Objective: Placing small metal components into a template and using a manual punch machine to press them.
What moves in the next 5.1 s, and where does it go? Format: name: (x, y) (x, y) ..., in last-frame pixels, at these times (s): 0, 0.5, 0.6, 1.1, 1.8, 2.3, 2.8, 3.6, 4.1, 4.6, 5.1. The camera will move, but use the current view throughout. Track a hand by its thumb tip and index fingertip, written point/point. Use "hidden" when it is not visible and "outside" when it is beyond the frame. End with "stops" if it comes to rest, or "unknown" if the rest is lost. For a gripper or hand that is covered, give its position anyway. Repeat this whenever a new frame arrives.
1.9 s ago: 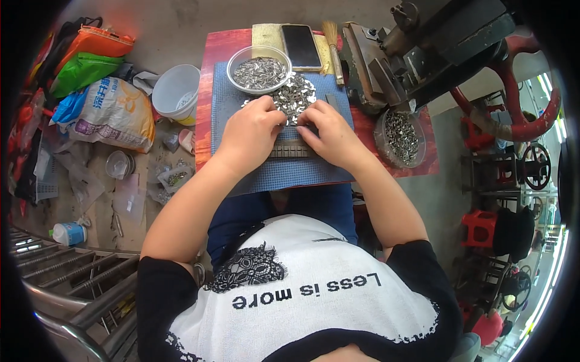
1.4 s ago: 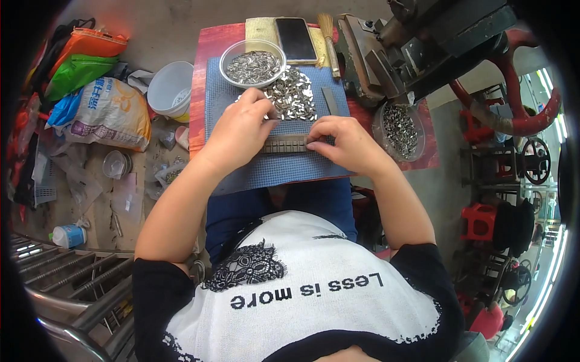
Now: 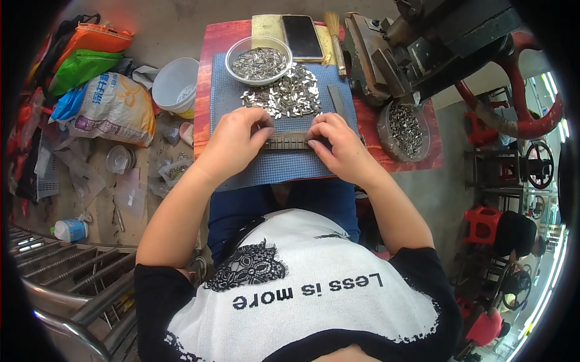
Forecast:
left hand: (268, 132)/(266, 128) (270, 140)/(271, 134) (277, 129)/(279, 122) (287, 113)/(288, 104) (274, 144)/(272, 137) (281, 117)/(285, 110) (280, 112)/(281, 108) (283, 141)/(282, 135) (294, 137)/(294, 132) (297, 139)/(296, 134) (282, 115)/(282, 111)
right hand: (311, 144)/(311, 137) (328, 120)/(328, 113) (323, 118)/(325, 112) (315, 120)/(317, 115) (307, 146)/(308, 138) (300, 113)/(302, 108) (297, 144)/(297, 137) (365, 128)/(368, 126) (428, 148)/(425, 138) (441, 148)/(433, 142) (472, 164)/(471, 170)

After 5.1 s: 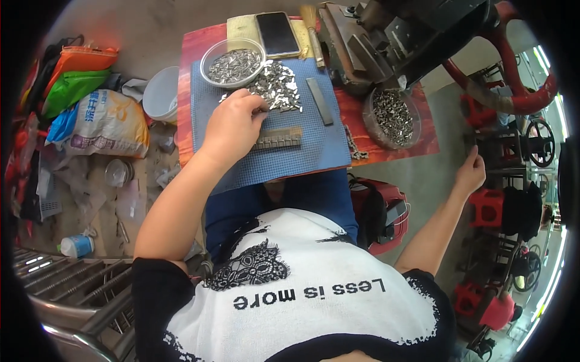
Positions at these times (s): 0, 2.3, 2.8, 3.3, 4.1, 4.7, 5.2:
slotted metal template bar: (275, 138) (275, 138) (275, 138) (275, 138) (259, 135) stops
thin metal pins: hidden (237, 57) (236, 49) (233, 55) (250, 128) (249, 131) (254, 131)
left hand: (262, 115)/(261, 110) (241, 71)/(241, 61) (238, 63)/(239, 51) (239, 64)/(230, 61) (250, 142)/(237, 131) (255, 144)/(241, 136) (254, 146)/(242, 136)
right hand: (469, 146)/(468, 153) (235, 59)/(244, 61) (232, 51)/(244, 57) (235, 55)/(244, 57) (249, 126)/(257, 122) (252, 131)/(258, 122) (258, 132)/(264, 126)

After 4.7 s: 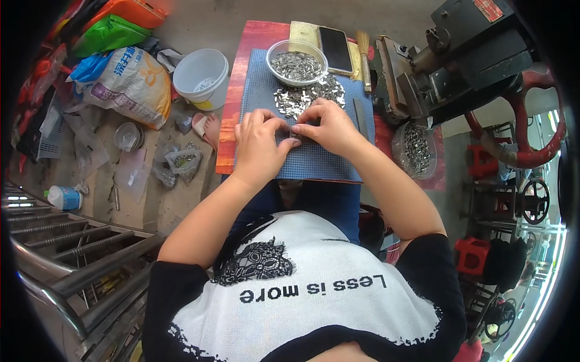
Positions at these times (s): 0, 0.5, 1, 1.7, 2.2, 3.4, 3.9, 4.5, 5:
slotted metal template bar: (295, 135) (295, 134) (304, 138) (314, 140) (316, 141) (309, 145) (387, 93) (404, 90) (402, 95)
flat gray metal cover strip: (360, 117) (360, 117) (360, 117) (360, 117) (360, 117) (325, 136) (415, 90) (432, 89) (429, 96)
thin metal pins: (291, 129) (296, 131) (311, 133) (335, 137) (330, 69) hidden hidden hidden hidden
left hand: (295, 143)/(284, 131) (295, 144)/(285, 132) (295, 144)/(283, 133) (292, 144)/(283, 132) (293, 144)/(285, 134) (294, 144)/(285, 134) (368, 118)/(361, 69) (410, 119)/(399, 58) (411, 122)/(399, 59)
right hand: (295, 131)/(301, 124) (301, 133)/(305, 129) (315, 135)/(318, 130) (339, 140)/(338, 133) (337, 76)/(339, 74) (326, 151)/(324, 136) (398, 111)/(404, 104) (417, 101)/(420, 98) (418, 92)/(411, 93)

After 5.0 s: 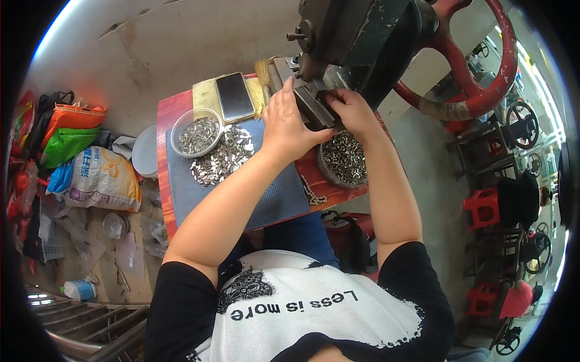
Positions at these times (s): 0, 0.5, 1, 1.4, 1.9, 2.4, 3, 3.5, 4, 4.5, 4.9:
slotted metal template bar: (314, 107) (312, 106) (309, 93) (306, 95) (312, 109) (311, 107) (351, 138) (362, 138) (256, 178) (267, 162) (237, 195)
flat gray metal cover strip: (316, 104) (315, 103) (312, 91) (307, 93) (313, 106) (314, 104) (288, 117) (267, 127) (260, 158) stops
left hand: (328, 132)/(287, 76) (331, 132)/(284, 75) (323, 112)/(280, 55) (324, 111)/(281, 55) (329, 134)/(276, 74) (327, 136)/(277, 74) unknown
right hand: (327, 95)/(324, 99) (448, 91)/(478, 106) (488, 63)/(497, 65) (468, 87)/(480, 87) (463, 90)/(474, 89) (337, 106)/(338, 91) (355, 132)/(351, 132) (365, 130)/(353, 137) (263, 187)/(260, 170) (270, 172)/(269, 155) (245, 202)/(239, 187)

